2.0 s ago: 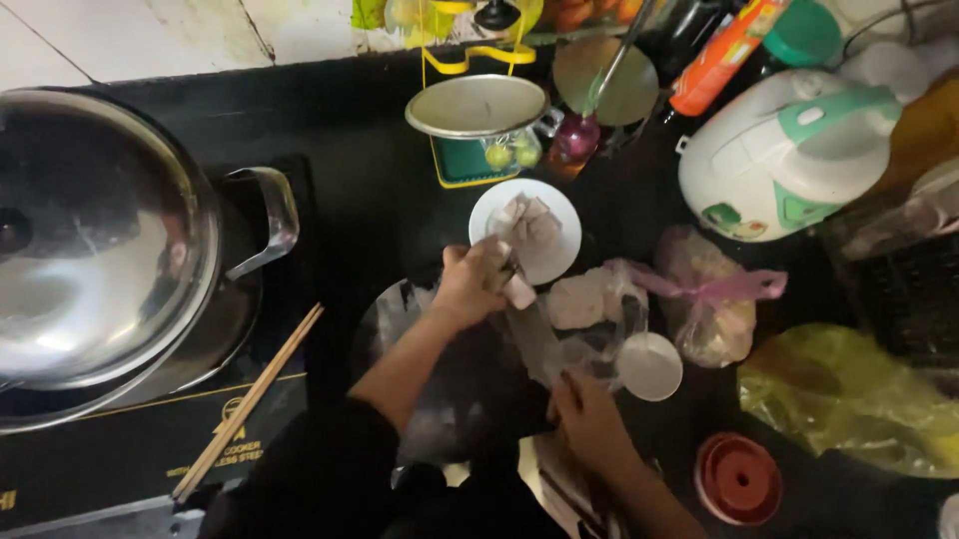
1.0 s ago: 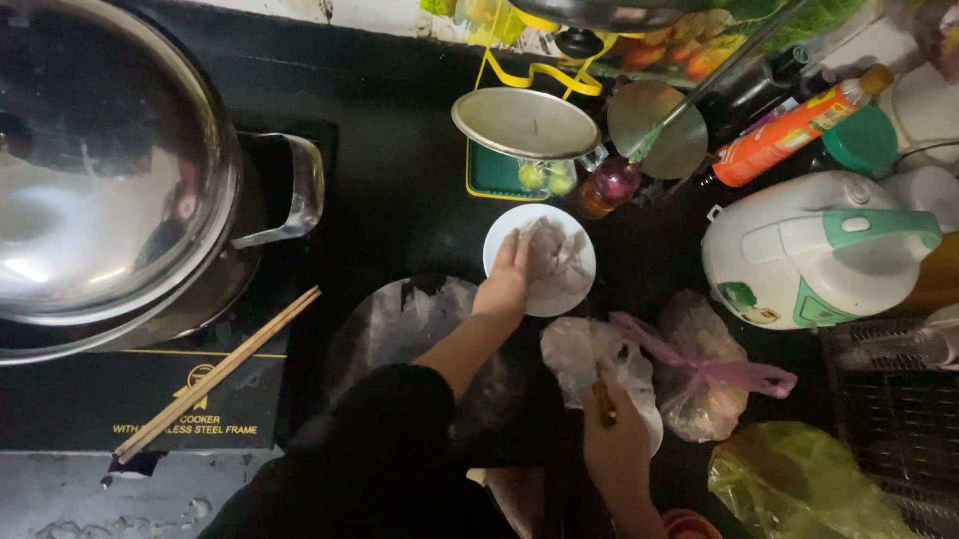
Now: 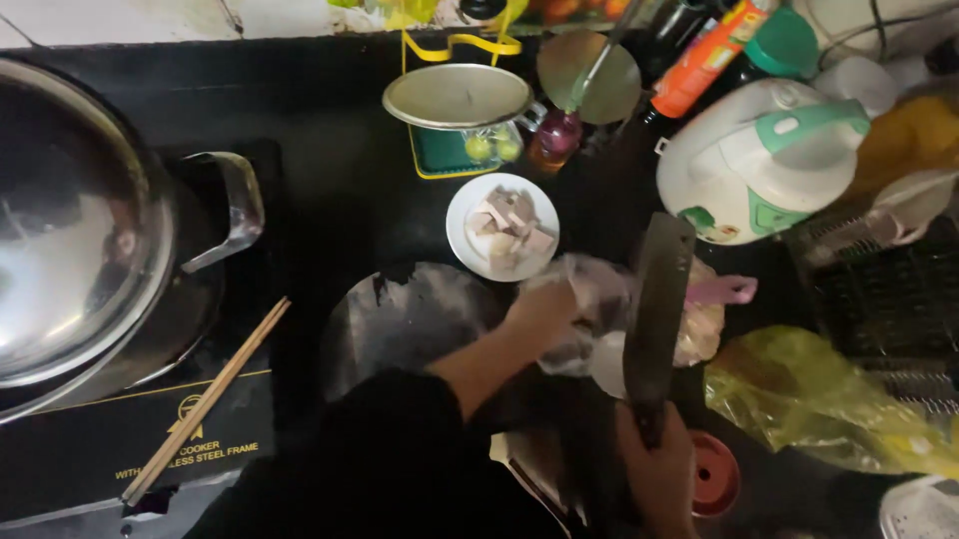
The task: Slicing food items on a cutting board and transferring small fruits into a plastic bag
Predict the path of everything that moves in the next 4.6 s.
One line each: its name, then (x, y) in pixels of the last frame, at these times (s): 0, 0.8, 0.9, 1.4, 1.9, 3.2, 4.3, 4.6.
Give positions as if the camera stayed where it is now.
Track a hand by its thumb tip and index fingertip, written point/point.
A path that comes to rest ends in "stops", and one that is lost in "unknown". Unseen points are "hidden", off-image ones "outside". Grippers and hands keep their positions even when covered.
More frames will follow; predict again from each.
cleaver knife: (656, 322) (674, 383) (675, 391) (685, 401) (676, 380) (453, 405) (514, 436) (501, 410)
clear plastic bag: (581, 307) (576, 301) (575, 301) (580, 308) (575, 295) (550, 301) stops
thick pork roll slice: hidden hidden hidden hidden (582, 269) (397, 357) (409, 352) (401, 367)
left hand: (570, 309)/(568, 290) (586, 310)/(566, 282) (579, 307)/(566, 286) (584, 304)/(574, 288) (579, 272)/(577, 278) (400, 375)/(378, 348) (401, 363)/(379, 338) (407, 384)/(386, 373)
right hand: (622, 411)/(631, 417) (641, 469)/(648, 467) (642, 474)/(649, 469) (647, 480)/(656, 463) (636, 471)/(641, 457) (495, 478)/(484, 443) (552, 509)/(553, 483) (548, 503)/(555, 472)

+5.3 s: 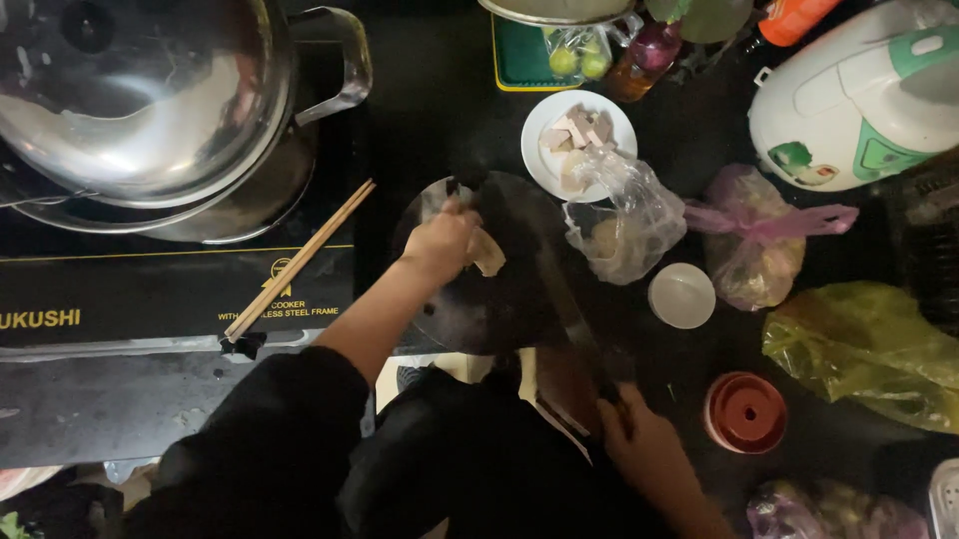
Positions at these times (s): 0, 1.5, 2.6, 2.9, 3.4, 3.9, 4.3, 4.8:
cleaver knife: (574, 317) (512, 306) (566, 340) (556, 342) (559, 263) (665, 261) (667, 275) (686, 283)
thick pork roll slice: (479, 247) (482, 261) (496, 274) (507, 274) (519, 184) (583, 133) (573, 142) (572, 135)
left hand: (462, 249)/(476, 226) (473, 284)/(466, 256) (493, 286)/(487, 253) (510, 294)/(501, 250) (528, 199)/(524, 167) (572, 156)/(583, 112) (563, 161)/(561, 154) (569, 159)/(564, 149)
right hand: (602, 409)/(609, 394) (536, 380)/(541, 373) (593, 416)/(601, 405) (580, 406)/(575, 402) (571, 320)/(584, 340) (659, 342)/(656, 345) (654, 361)/(660, 365) (664, 369)/(664, 381)

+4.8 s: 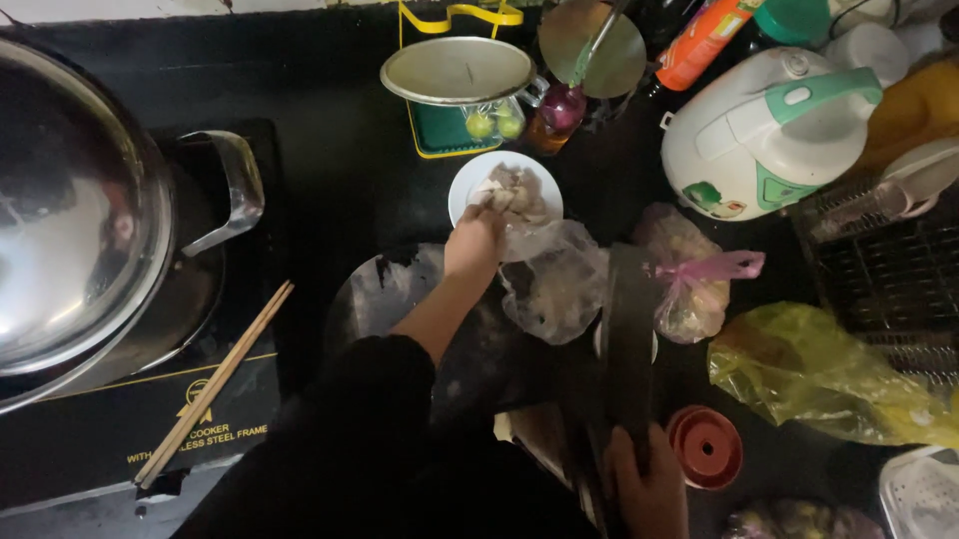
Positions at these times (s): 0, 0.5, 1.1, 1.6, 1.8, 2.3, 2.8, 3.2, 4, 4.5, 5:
cleaver knife: (629, 341) (650, 342) (656, 342) (612, 257) (644, 211) (671, 183) (516, 358) (520, 367) (535, 372) (524, 377) (511, 382)
clear plastic bag: (554, 280) (571, 276) (570, 285) (560, 309) (571, 295) (632, 156) (648, 159) stops
round pork roll slice: (551, 296) hidden hidden (546, 332) (518, 322) (431, 352) (438, 353) (442, 353) (429, 361) (440, 363) (438, 358)
left hand: (502, 226)/(497, 214) (558, 291)/(555, 286) (568, 319)/(564, 277) (551, 341)/(546, 313) (531, 342)/(497, 306) (448, 368)/(409, 340) (445, 363)/(435, 350) (447, 358)/(443, 351) (383, 291)/(351, 252) (428, 392)/(459, 336) (429, 346)/(420, 351)
right hand: (621, 434)/(623, 446) (606, 431)/(616, 438) (616, 420)/(628, 430) (597, 334)/(615, 336) (615, 305)/(635, 296) (643, 286)/(660, 290) (533, 438)/(541, 422) (537, 449)/(546, 446) (551, 454)/(564, 453) (545, 459)/(550, 441) (538, 463)/(542, 445)

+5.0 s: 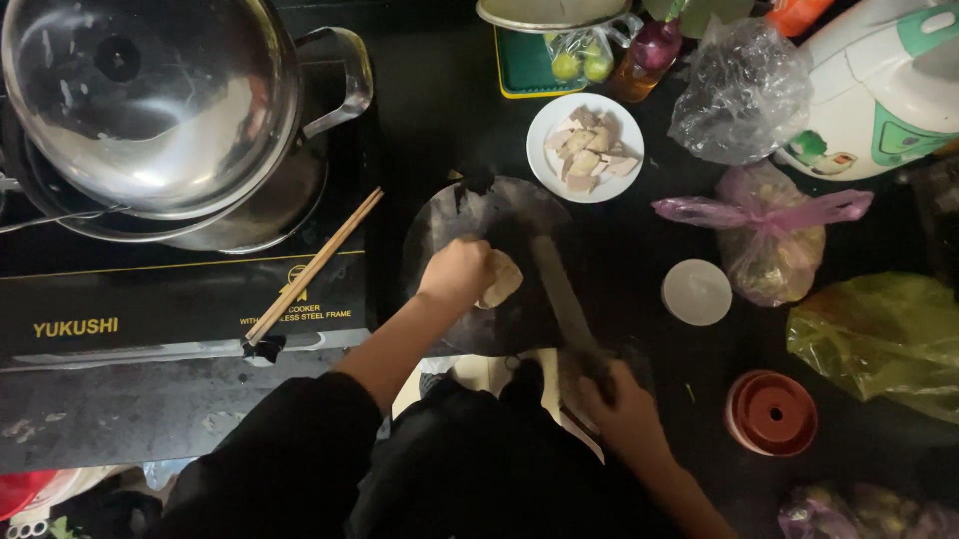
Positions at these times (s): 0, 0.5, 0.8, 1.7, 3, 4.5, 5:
cleaver knife: (566, 307) (559, 304) (541, 294) (516, 279) (510, 292) (500, 289) (498, 302)
round pork roll slice: (498, 279) (501, 266) (502, 262) (508, 257) (491, 255) (483, 257) (472, 253)
left hand: (491, 264)/(481, 270) (484, 261)/(477, 267) (488, 258)/(481, 273) (500, 264)/(495, 238) (468, 266)/(468, 263) (463, 276)/(461, 265) (459, 273)/(463, 267)
right hand: (586, 383)/(591, 371) (579, 383)/(579, 374) (562, 364)/(561, 363) (525, 339)/(534, 330) (542, 358)/(548, 372) (534, 354)/(546, 366) (536, 366)/(545, 377)

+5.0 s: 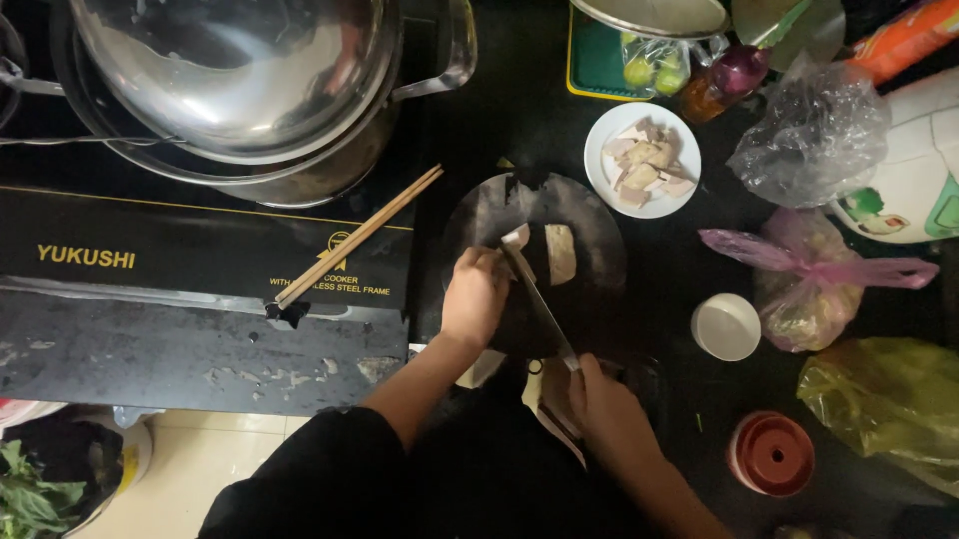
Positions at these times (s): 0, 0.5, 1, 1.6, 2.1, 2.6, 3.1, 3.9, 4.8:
cleaver knife: (541, 307) (548, 293) (600, 306) (632, 336) (647, 373) (660, 378) (672, 400) (660, 413) (639, 363)
round pork roll slice: (520, 252) (529, 255) (555, 255) (558, 254) (565, 253) (559, 252) (564, 256) stops
left hand: (503, 269)/(506, 263) (506, 268)/(508, 265) (556, 293)/(538, 219) (550, 289)/(538, 242) (547, 263)/(537, 227) (533, 264)/(544, 246) (639, 184)/(665, 154) (657, 184)/(648, 119) (551, 264)/(552, 246)
right hand: (572, 378)/(578, 391) (574, 369)/(582, 376) (610, 382)/(616, 368) (633, 407)/(637, 397) (655, 420)/(658, 413) (659, 418)/(660, 417) (675, 437)/(675, 440) (665, 451)/(668, 445) (640, 403)/(635, 397)

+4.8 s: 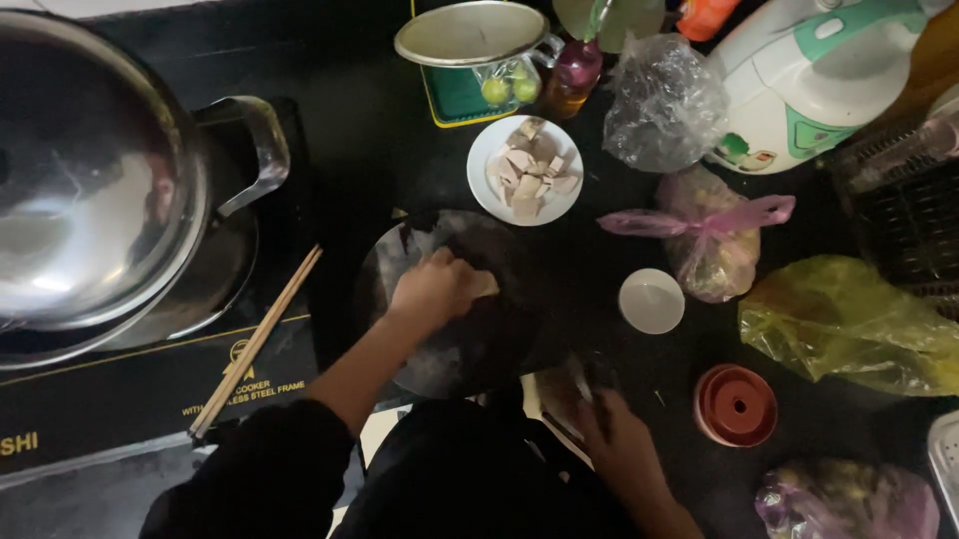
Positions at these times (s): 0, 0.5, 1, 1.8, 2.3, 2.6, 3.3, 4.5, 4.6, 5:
cleaver knife: (574, 367) (514, 324) (504, 328) (490, 334) (522, 335) (521, 344) (579, 362) (609, 395) stops
round pork roll slice: (479, 284) (473, 286) (467, 291) (469, 292) (473, 289) (484, 288) (496, 278) (524, 143) stops
left hand: (465, 298)/(462, 280) (463, 307)/(457, 297) (466, 319)/(452, 295) (456, 314)/(448, 310) (466, 323)/(444, 286) (448, 308)/(449, 282) (486, 307)/(495, 281) (527, 154)/(538, 137) (522, 154)/(536, 127) (518, 151)/(530, 120)
right hand: (582, 408)/(582, 400) (553, 390)/(561, 393) (545, 387)/(555, 393) (529, 397)/(539, 404) (553, 401)/(558, 391) (561, 414)/(584, 380) (618, 440)/(635, 411) (636, 468)/(652, 448) (638, 464)/(652, 448) (629, 476)/(649, 449)

